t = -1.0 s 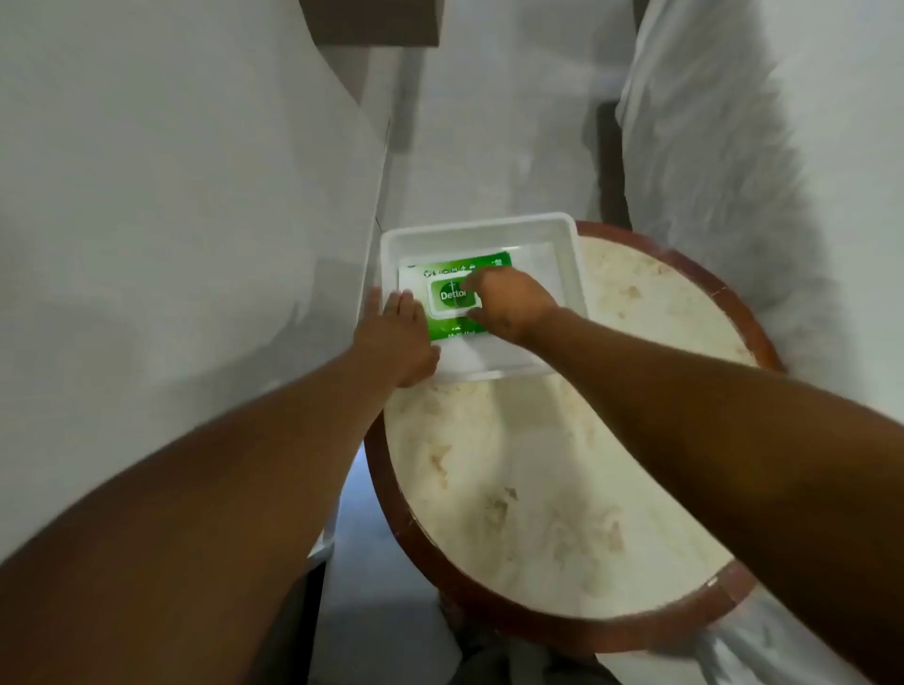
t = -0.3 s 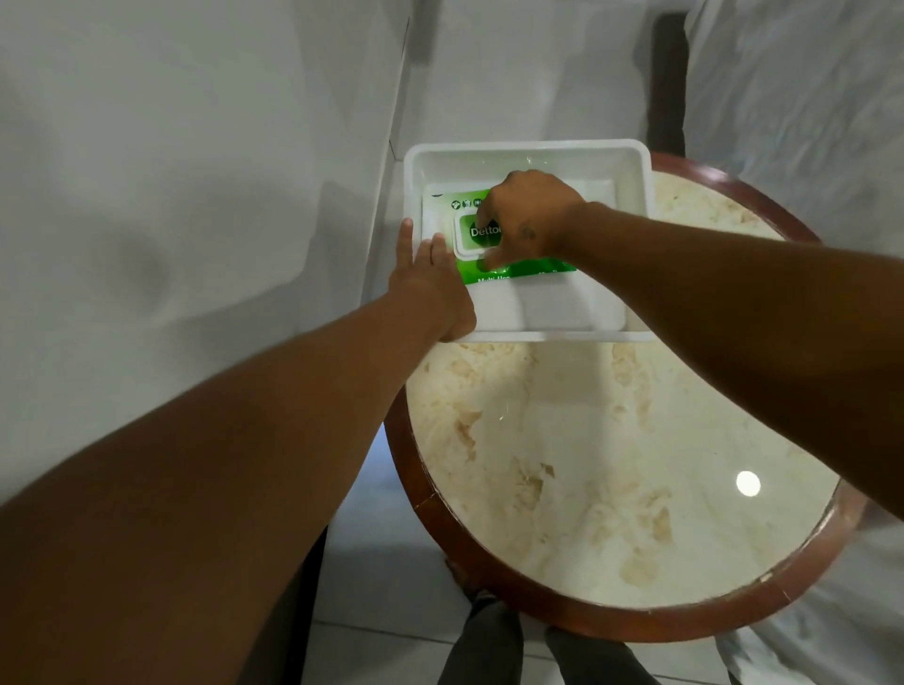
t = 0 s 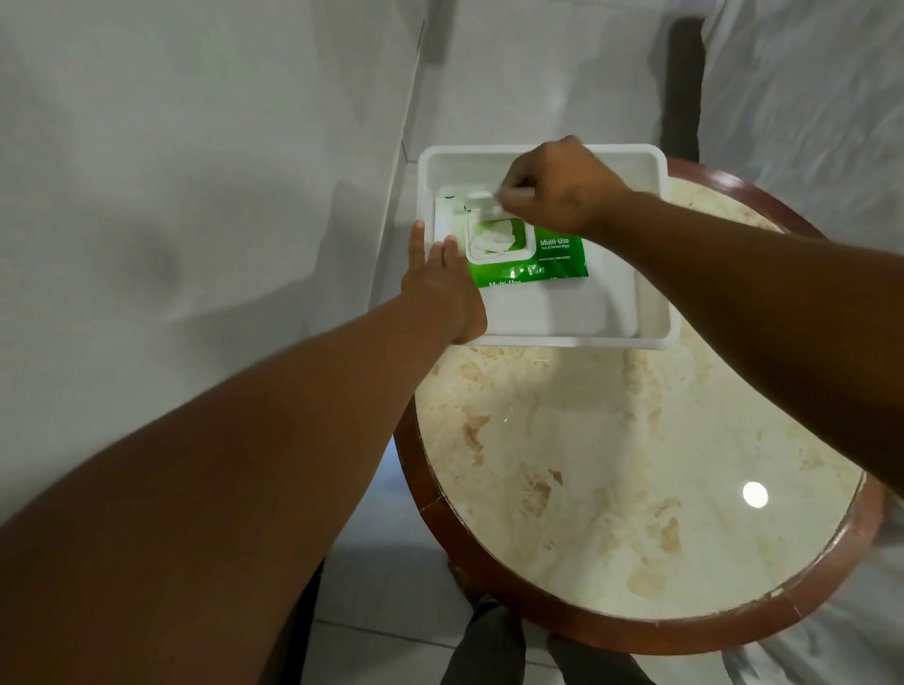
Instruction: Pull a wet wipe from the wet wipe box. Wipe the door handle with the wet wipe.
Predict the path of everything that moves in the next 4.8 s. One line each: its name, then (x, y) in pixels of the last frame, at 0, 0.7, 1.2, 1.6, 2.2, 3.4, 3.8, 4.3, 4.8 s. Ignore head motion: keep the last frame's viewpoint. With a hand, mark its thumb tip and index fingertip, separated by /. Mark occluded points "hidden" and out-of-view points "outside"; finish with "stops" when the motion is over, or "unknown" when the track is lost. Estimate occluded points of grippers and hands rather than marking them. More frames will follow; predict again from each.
green Dettol wet wipe pack with flip lid: (510, 240) (506, 234) (506, 236) (507, 234) (519, 289) stops
white wet wipe: hidden (499, 227) (549, 282) (542, 279) hidden hidden hidden hidden hidden
right hand: (500, 199)/(508, 200) (505, 231)/(514, 236) (549, 282)/(514, 253) (549, 278)/(531, 247) unknown

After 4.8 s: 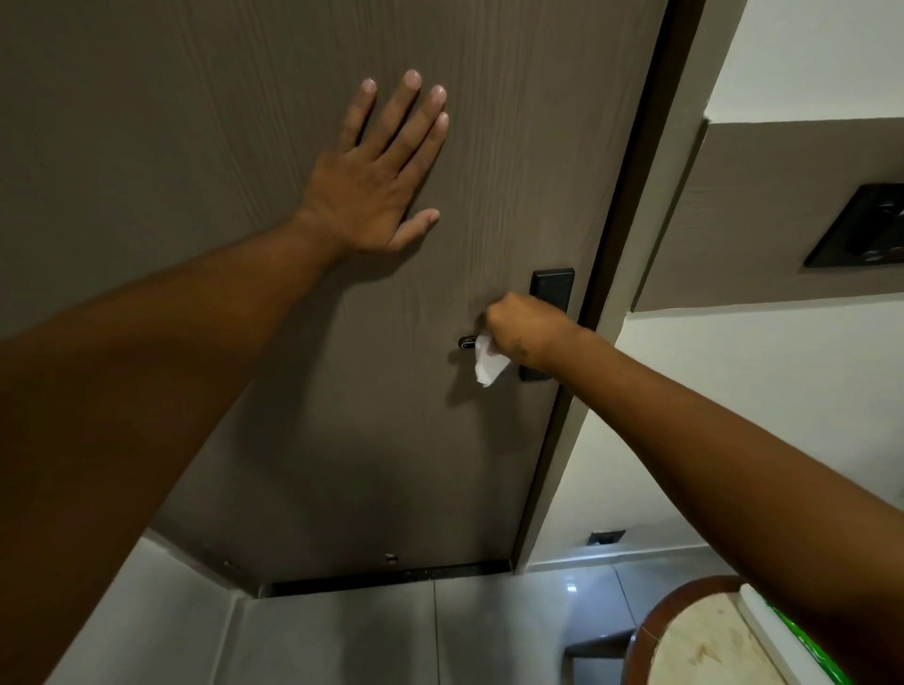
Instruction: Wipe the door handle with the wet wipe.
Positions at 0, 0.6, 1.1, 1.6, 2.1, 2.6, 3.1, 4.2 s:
white wet wipe: (489, 360) (516, 357) (458, 364) (553, 335) (499, 346) (552, 336) (500, 340) outside
left hand: (437, 203)/(436, 102) (439, 201)/(436, 102) (437, 201)/(435, 100) (439, 203)/(436, 101) (440, 204)/(437, 101) (435, 203)/(435, 101) (437, 204)/(440, 103) outside
right hand: (493, 343)/(495, 334) (526, 346)/(516, 327) (464, 351)/(463, 343) (562, 335)/(566, 325) (504, 343)/(511, 330) (555, 341)/(554, 326) (489, 351)/(496, 329) outside

